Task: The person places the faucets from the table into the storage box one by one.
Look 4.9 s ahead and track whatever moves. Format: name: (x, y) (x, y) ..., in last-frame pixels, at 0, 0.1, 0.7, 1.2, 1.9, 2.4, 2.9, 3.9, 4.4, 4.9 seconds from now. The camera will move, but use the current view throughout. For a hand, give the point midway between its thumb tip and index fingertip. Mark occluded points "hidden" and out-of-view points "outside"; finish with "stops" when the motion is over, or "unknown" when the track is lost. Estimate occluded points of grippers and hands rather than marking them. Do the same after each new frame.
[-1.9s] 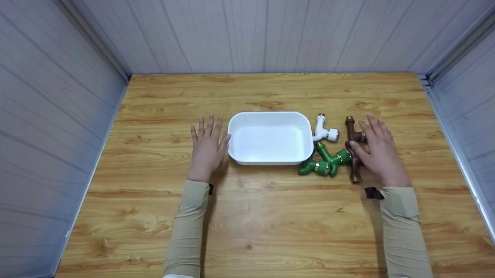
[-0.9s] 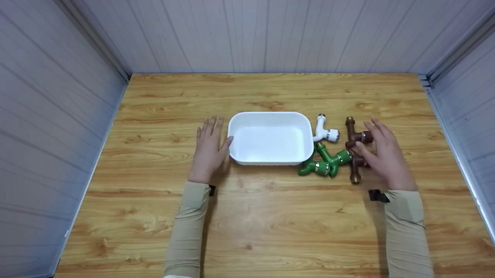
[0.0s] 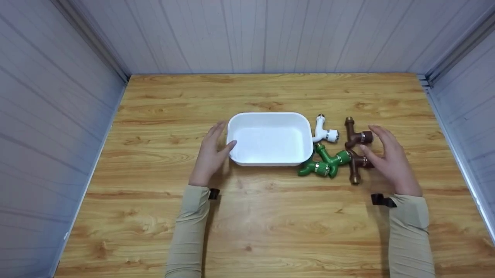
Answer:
right hand: (362, 135) (363, 135) (366, 139) (370, 142) (372, 145) (372, 149) (368, 154) stops

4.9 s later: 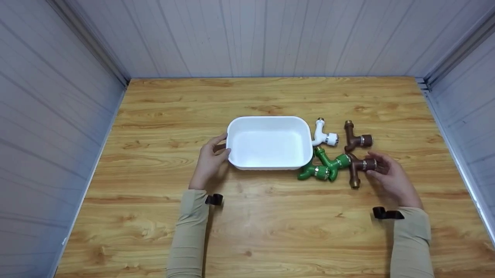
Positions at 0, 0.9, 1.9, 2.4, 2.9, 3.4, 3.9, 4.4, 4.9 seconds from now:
brown faucet: (358, 165) (358, 166) (358, 166) (359, 166) (361, 165) (359, 163) (357, 161) (351, 157) (341, 155)
right hand: (366, 161) (366, 162) (366, 162) (367, 163) (370, 164) (369, 162) (367, 159) (360, 155) (351, 153)

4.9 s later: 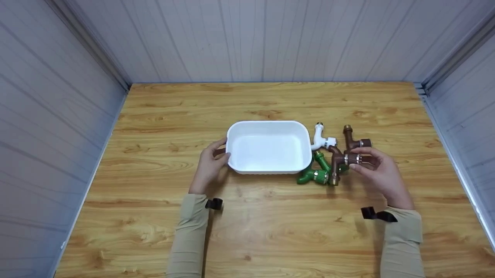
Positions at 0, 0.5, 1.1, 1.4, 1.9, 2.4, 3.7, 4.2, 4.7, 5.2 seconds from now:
brown faucet: (340, 159) (335, 155) (323, 151) (317, 150) (310, 149) (302, 147) (286, 144) (279, 143) (274, 142) (269, 143)
right hand: (349, 157) (344, 152) (332, 148) (326, 147) (318, 145) (310, 144) (292, 140) (286, 139) (280, 138) (274, 138)

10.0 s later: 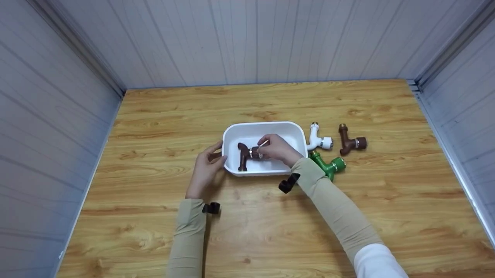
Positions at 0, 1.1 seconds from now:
right hand: (255, 148) (268, 139)

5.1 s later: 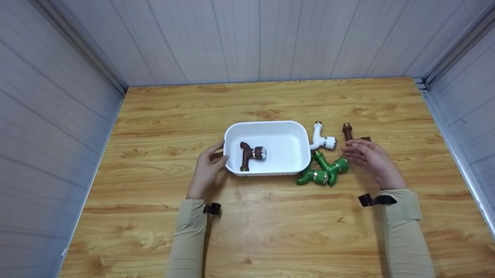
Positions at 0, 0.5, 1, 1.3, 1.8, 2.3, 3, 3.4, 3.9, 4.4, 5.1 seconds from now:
green faucet: (333, 169) (333, 169) (333, 169) (333, 169) (333, 169) (332, 169) (334, 169) (334, 169) (336, 169) (344, 168) (346, 167)
right hand: (346, 142) (345, 146) (343, 149) (342, 150) (339, 156) (338, 158) (342, 156) (343, 159) (344, 160) (352, 160) (357, 160)

